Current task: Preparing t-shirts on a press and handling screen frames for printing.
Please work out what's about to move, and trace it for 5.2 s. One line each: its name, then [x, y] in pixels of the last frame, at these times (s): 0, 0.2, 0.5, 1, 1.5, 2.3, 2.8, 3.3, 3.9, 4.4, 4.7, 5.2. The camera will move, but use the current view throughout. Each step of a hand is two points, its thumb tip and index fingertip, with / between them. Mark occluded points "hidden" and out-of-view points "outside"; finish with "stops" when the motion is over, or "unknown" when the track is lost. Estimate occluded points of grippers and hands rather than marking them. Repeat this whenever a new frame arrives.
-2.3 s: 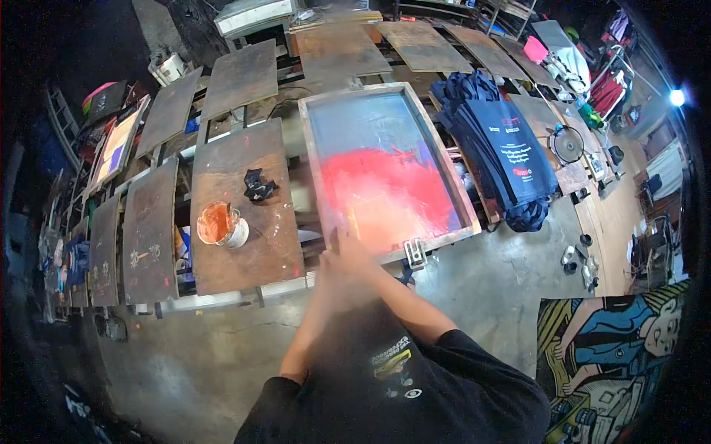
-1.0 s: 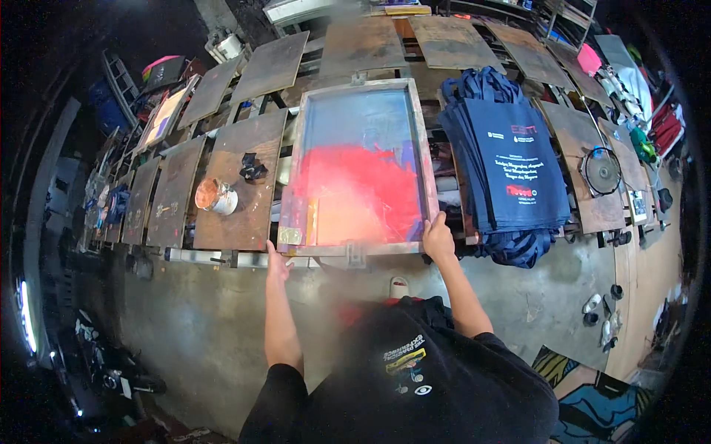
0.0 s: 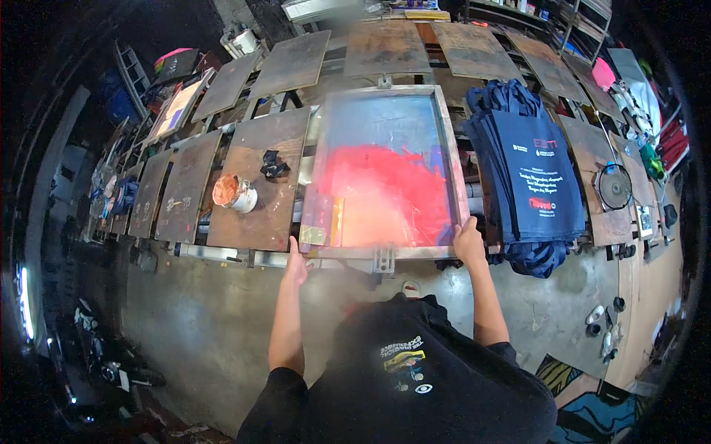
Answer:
screen printing frame with red and blue mesh: [381, 170] [381, 170] [381, 168] [383, 168] [386, 168] [386, 163] [389, 165] [343, 152] [207, 232] [181, 300] [178, 292] [165, 260]
right hand: [458, 226]/[468, 224] [458, 226]/[469, 223] [458, 229]/[469, 225] [458, 231]/[471, 224] [452, 226]/[457, 234] [451, 232]/[462, 235] [455, 234]/[467, 237] [440, 223]/[453, 223] [318, 253]/[337, 238] [259, 284]/[273, 272] [249, 276]/[263, 266] [223, 254]/[233, 248]

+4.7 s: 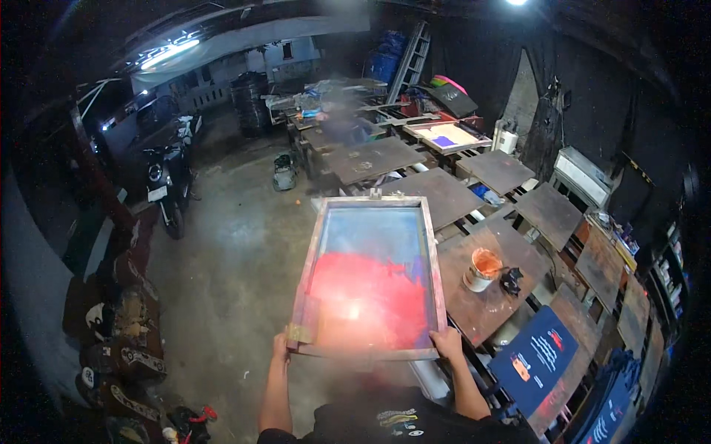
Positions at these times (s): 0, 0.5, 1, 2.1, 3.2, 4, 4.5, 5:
screen printing frame with red and blue mesh: [369, 273] [374, 244] [368, 230] [384, 218] [396, 212] [398, 215] [392, 211] [388, 210]
left hand: [286, 327]/[296, 332] [288, 295]/[293, 299] [285, 266]/[290, 269] [307, 205]/[312, 213] [333, 200]/[337, 205] [341, 194]/[345, 199] [339, 192]/[342, 198] [335, 184]/[338, 193]
right hand: [430, 334]/[440, 337] [426, 295]/[434, 299] [410, 283]/[420, 290] [377, 286]/[382, 288] [390, 266]/[394, 267] [385, 261]/[389, 267] [374, 256]/[385, 262] [363, 256]/[377, 263]

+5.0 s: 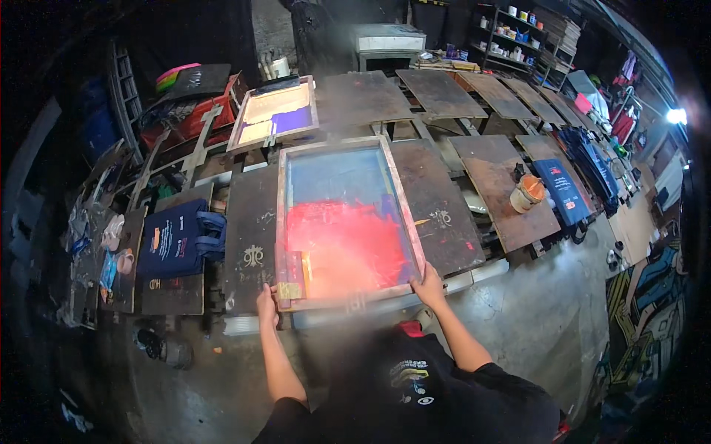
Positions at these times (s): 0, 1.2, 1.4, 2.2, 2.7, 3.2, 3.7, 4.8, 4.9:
screen printing frame with red and blue mesh: [344, 220] [364, 239] stops
navy printed tote bag: [562, 191] [562, 191] [562, 191] [562, 191] [562, 191] [562, 191] [566, 205] [568, 282] [567, 301]
left hand: [264, 284]/[280, 286] [421, 288]/[421, 293] [518, 281]/[515, 287] [584, 260]/[582, 264] [577, 238]/[569, 235] [561, 229]/[558, 231] [587, 205]/[584, 198] [594, 323]/[587, 317] [595, 343]/[587, 338]
right hand: [412, 279]/[428, 261] [477, 316]/[473, 312] [535, 313]/[531, 312] [609, 290]/[604, 296] [603, 255]/[601, 258] [606, 218]/[605, 220] [592, 211]/[588, 210] [604, 273]/[598, 259] [600, 286]/[597, 274]

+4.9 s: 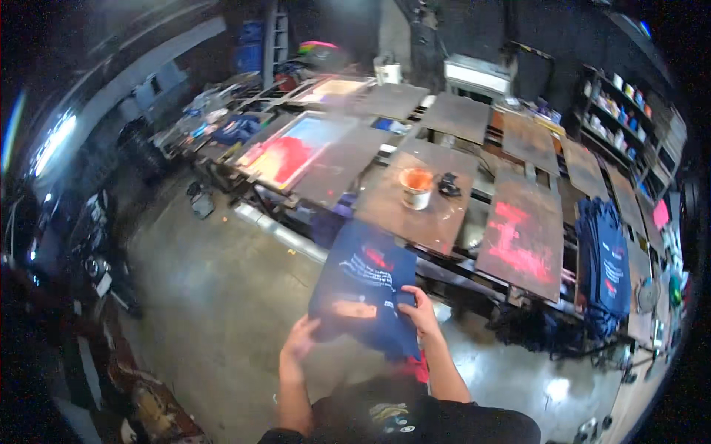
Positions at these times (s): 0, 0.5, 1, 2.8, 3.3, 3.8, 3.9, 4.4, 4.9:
navy printed tote bag: [364, 283] [293, 345] [258, 313] [197, 251] [209, 221] [200, 199] [201, 197] [210, 177] [226, 153]
left hand: [317, 321]/[322, 310] [250, 377]/[251, 362] [211, 335]/[225, 328] [166, 265]/[170, 259] [169, 226]/[176, 225] [168, 208]/[172, 205] [169, 205]/[174, 202] [179, 184]/[180, 188] [196, 147]/[196, 152]
right hand: [400, 303]/[405, 284] [319, 316]/[315, 294] [266, 269]/[263, 250] [210, 218]/[208, 214] [224, 182]/[226, 180] [220, 169]/[222, 168] [220, 167]/[222, 166] [221, 143]/[221, 147] [235, 122]/[238, 122]

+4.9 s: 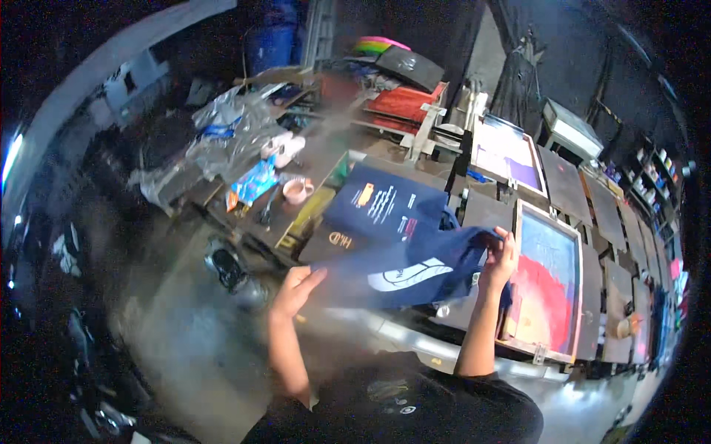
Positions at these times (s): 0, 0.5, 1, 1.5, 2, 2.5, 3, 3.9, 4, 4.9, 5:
navy printed tote bag: [400, 270] [402, 172] [389, 209] [384, 212] [384, 214] [383, 218] [378, 222] [379, 224] [380, 223] [388, 209] [385, 212]
left hand: [323, 269]/[322, 283] [321, 169]/[327, 157] [333, 210]/[328, 219] [326, 214]/[322, 223] [388, 214]/[381, 192] [398, 226]/[394, 206] unknown
right hand: [510, 238]/[499, 230] [498, 197]/[493, 193] [426, 243]/[428, 245] [421, 245]/[424, 244] [427, 234]/[438, 234] [436, 220]/[447, 217] [442, 225]/[445, 222] [444, 224]/[446, 223] [447, 224]/[449, 222] [378, 229]/[384, 216] [365, 234]/[369, 221]

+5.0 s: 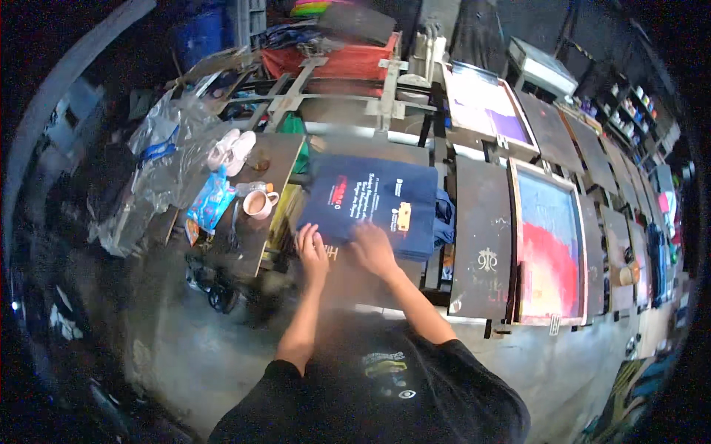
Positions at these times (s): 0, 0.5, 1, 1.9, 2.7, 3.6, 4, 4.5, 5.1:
left hand: [316, 235]/[316, 227] [287, 266]/[290, 262] [338, 268]/[357, 257] [486, 389]/[510, 397] outside [598, 405]/[590, 412] [613, 410]/[607, 415] [629, 392]/[625, 395] [645, 362]/[642, 368]
right hand: [355, 243]/[356, 227] [360, 241]/[359, 226] [313, 291]/[319, 266] [463, 423]/[492, 411] outside [585, 420]/[584, 418] [604, 418]/[604, 416] [625, 394]/[624, 392] [642, 366]/[640, 365]

